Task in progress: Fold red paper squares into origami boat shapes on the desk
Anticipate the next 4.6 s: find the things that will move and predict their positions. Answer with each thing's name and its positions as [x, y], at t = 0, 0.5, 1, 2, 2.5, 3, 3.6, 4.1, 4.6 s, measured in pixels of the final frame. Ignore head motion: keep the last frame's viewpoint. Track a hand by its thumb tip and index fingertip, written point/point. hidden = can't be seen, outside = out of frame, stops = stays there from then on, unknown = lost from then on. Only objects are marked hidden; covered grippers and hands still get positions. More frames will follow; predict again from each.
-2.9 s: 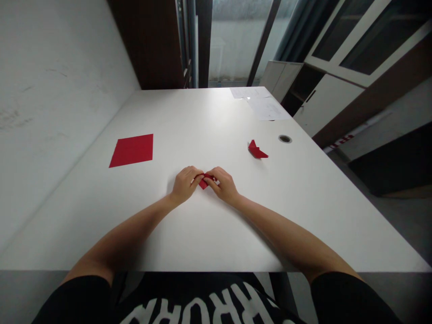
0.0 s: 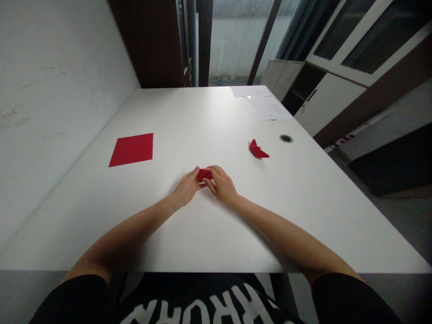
left hand: [198, 166]/[206, 171] [201, 168]/[205, 170] [202, 170]/[202, 170] [203, 170]/[200, 171] [205, 173]/[202, 173] [206, 175]/[208, 170] [204, 173]/[208, 173] [206, 179]/[207, 176] [205, 174]/[207, 175]
right hand: [205, 179]/[202, 172] [206, 178]/[204, 162] [208, 175]/[206, 167] [210, 174]/[208, 171] [214, 174]/[209, 172] [213, 175]/[211, 179] [208, 179]/[208, 181] stops

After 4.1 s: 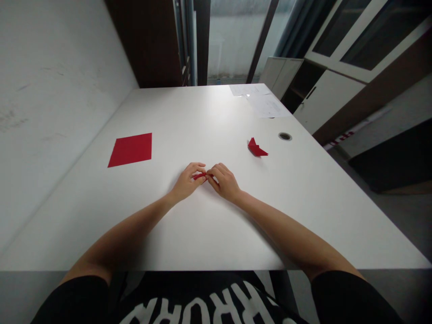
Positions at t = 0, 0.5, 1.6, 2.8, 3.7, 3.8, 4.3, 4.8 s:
red origami boat: [202, 176] [203, 177] [201, 177] [201, 170] [203, 166] stops
left hand: [205, 178]/[206, 175] [204, 173]/[206, 175] [200, 168]/[202, 167] [195, 164]/[194, 168] [193, 163]/[190, 168] [193, 164]/[191, 167] [194, 165]/[194, 168] [195, 166]/[193, 169]
right hand: [207, 177]/[207, 179] [207, 175]/[208, 178] [205, 179]/[203, 177] [208, 175]/[209, 173] [213, 166]/[217, 167] [211, 167]/[215, 167] [203, 177]/[209, 170] [211, 169]/[216, 167]

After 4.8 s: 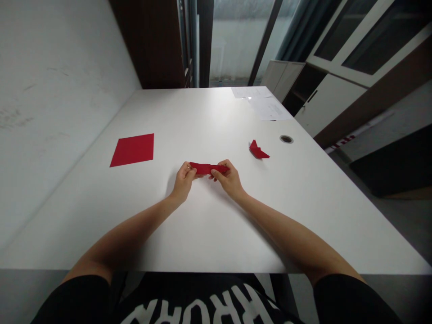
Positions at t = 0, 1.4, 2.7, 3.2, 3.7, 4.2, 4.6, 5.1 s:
left hand: [197, 167]/[195, 170] [202, 169]/[200, 186] [202, 170]/[199, 184] [202, 170]/[194, 184] [203, 172]/[201, 181] [204, 173]/[201, 181] [202, 171]/[201, 174] [192, 163]/[198, 166]
right hand: [212, 170]/[218, 169] [208, 173]/[215, 183] [221, 164]/[219, 181] [212, 172]/[218, 184] [210, 173]/[215, 184] [211, 173]/[214, 184] [213, 172]/[213, 176] [213, 172]/[212, 170]

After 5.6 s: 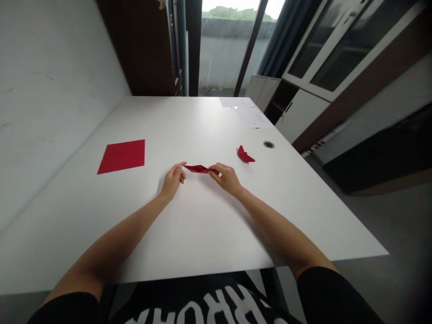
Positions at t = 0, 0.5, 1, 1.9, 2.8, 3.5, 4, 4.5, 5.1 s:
red origami boat: [200, 169] [267, 152] [258, 159] stops
red paper sheet: [123, 156] [123, 156] [122, 156] [185, 164] [188, 169] [192, 178] [196, 180] [196, 182] [196, 184]
left hand: [181, 166]/[187, 165] [190, 175]/[194, 175] [151, 163]/[152, 162] [190, 178]/[189, 168] [175, 175]/[178, 175] [181, 181]/[182, 183] [181, 180]/[181, 181] [177, 181]/[180, 172] [179, 182]/[180, 173]
right hand: [211, 172]/[209, 172] [270, 157]/[270, 158] [269, 159]/[270, 160] [202, 179]/[198, 171] [208, 183]/[205, 174] [214, 180]/[216, 185] stops

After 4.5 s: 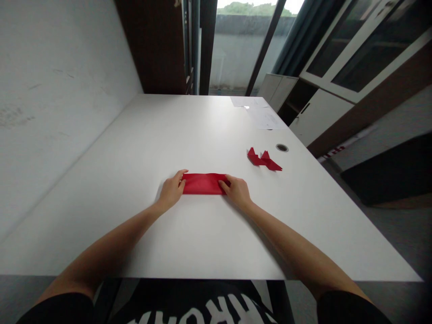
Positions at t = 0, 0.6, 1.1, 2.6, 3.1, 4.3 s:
left hand: [184, 180]/[188, 171] [186, 181]/[187, 172] [185, 181]/[189, 177] [202, 201]/[206, 187] [203, 203]/[209, 189] [196, 198]/[203, 191]
right hand: [221, 181]/[224, 186] [222, 182]/[225, 185] [224, 182]/[226, 184] [226, 182]/[228, 185] [229, 184]/[228, 181] [214, 201]/[209, 190]

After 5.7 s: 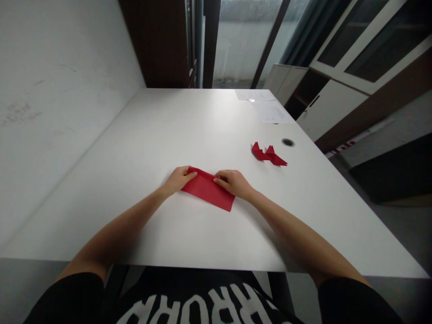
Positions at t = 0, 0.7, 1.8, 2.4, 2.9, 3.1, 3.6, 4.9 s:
red paper sheet: [208, 189] [207, 170] [211, 163] [210, 166] stops
left hand: [198, 173]/[197, 175] [203, 165]/[204, 170] [195, 159]/[193, 162] [192, 159]/[193, 162] [191, 161]/[195, 159] [198, 163]/[199, 163] [201, 165]/[204, 161] [199, 163]/[204, 162]
right hand: [216, 179]/[216, 182] [222, 165]/[222, 160] [233, 153]/[234, 156] [232, 154]/[231, 161] [230, 156]/[231, 165] [229, 157]/[231, 166] stops

